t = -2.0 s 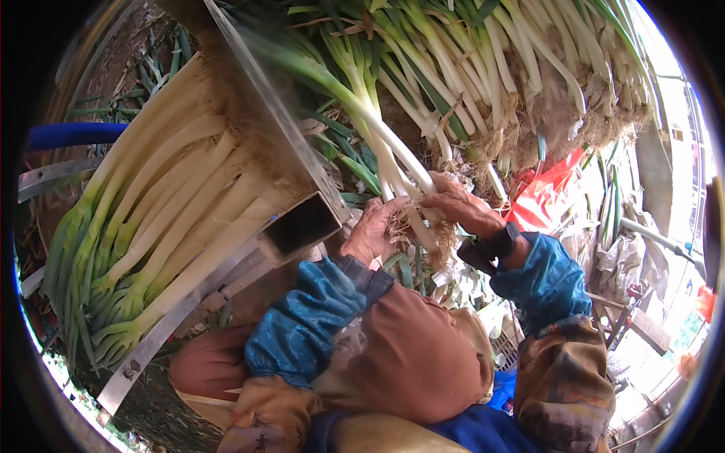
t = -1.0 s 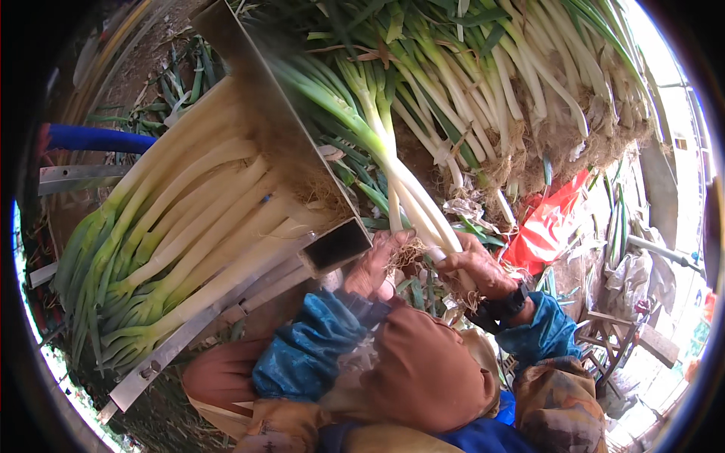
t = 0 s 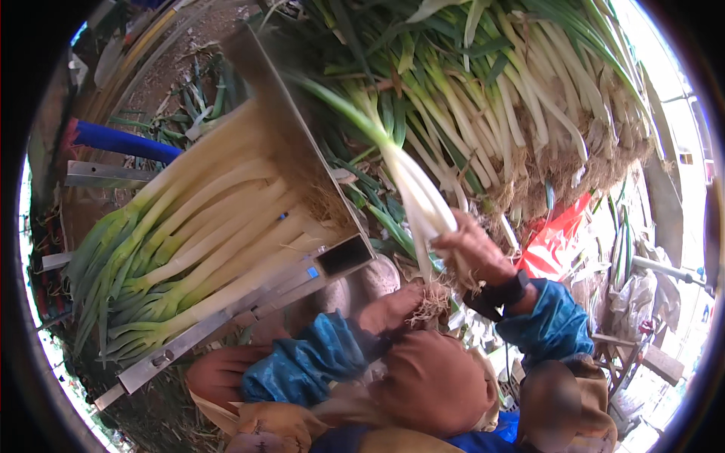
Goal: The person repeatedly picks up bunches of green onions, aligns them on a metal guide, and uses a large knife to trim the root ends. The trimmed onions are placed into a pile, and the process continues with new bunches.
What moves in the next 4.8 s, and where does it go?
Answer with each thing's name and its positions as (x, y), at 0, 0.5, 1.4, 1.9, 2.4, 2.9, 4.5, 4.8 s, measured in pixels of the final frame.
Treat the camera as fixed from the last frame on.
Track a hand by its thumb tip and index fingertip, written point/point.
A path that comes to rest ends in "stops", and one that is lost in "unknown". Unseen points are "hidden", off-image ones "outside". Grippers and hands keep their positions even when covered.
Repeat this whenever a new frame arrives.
bunch of long green onions: (393, 156) (424, 126) hidden (123, 239) (173, 194) (178, 184) (186, 190) (186, 190)
left hand: (431, 314)/(443, 307) (420, 251)/(442, 269) unknown
right hand: (441, 243)/(435, 224) (540, 254)/(513, 244) outside (200, 182)/(162, 169) (281, 156)/(260, 140) (239, 155)/(239, 141) (233, 205)/(217, 179) (453, 164)/(445, 138)

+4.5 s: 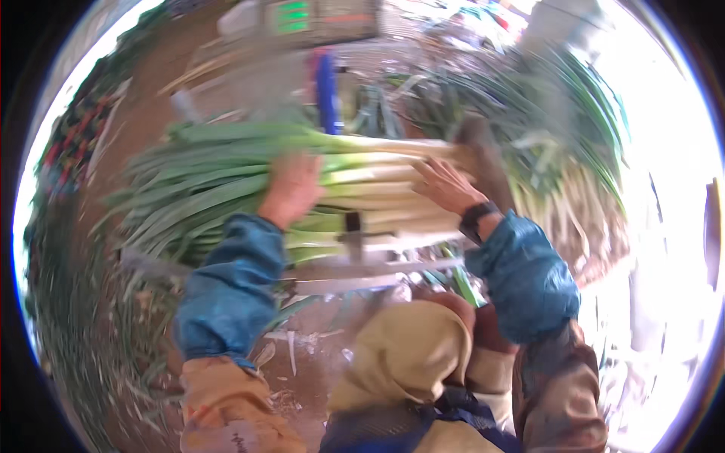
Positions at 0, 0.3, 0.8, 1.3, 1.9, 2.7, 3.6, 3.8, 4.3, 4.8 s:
small bunch of green onions: hidden hidden (489, 196) (489, 196) (489, 196) (479, 190) (483, 202) (486, 203) (484, 210) (490, 211)
left hand: (329, 192)/(326, 153) (305, 201)/(307, 165) (432, 341)/(419, 313) (428, 323)/(404, 303) (329, 349)/(332, 332) (439, 308)/(426, 287) (485, 249)/(487, 256) (488, 254)/(489, 259) (484, 257)/(481, 262) (485, 259)/(482, 265)
right hand: (423, 186)/(416, 167) (535, 214)/(532, 203) (487, 262)/(497, 248) (430, 247)/(444, 229) (486, 237)/(492, 232) (481, 247)/(482, 237) (484, 239)/(486, 238) (495, 230)/(494, 230) (506, 263)/(500, 266) (489, 280)/(489, 275)

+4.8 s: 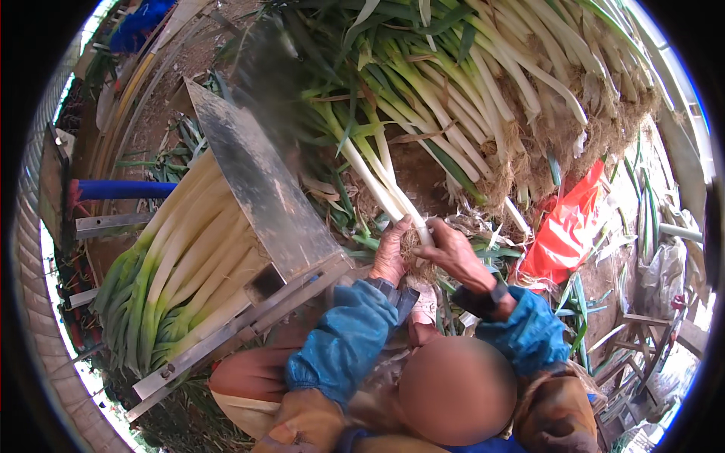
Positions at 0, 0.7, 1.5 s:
small bunch of green onions: (362, 149) (338, 151) (341, 155)
left hand: (402, 216)/(412, 215) (393, 238)/(402, 233) (397, 240)/(431, 250)
right hand: (422, 246)/(428, 227) (373, 213)/(391, 190) (480, 254)/(449, 210)

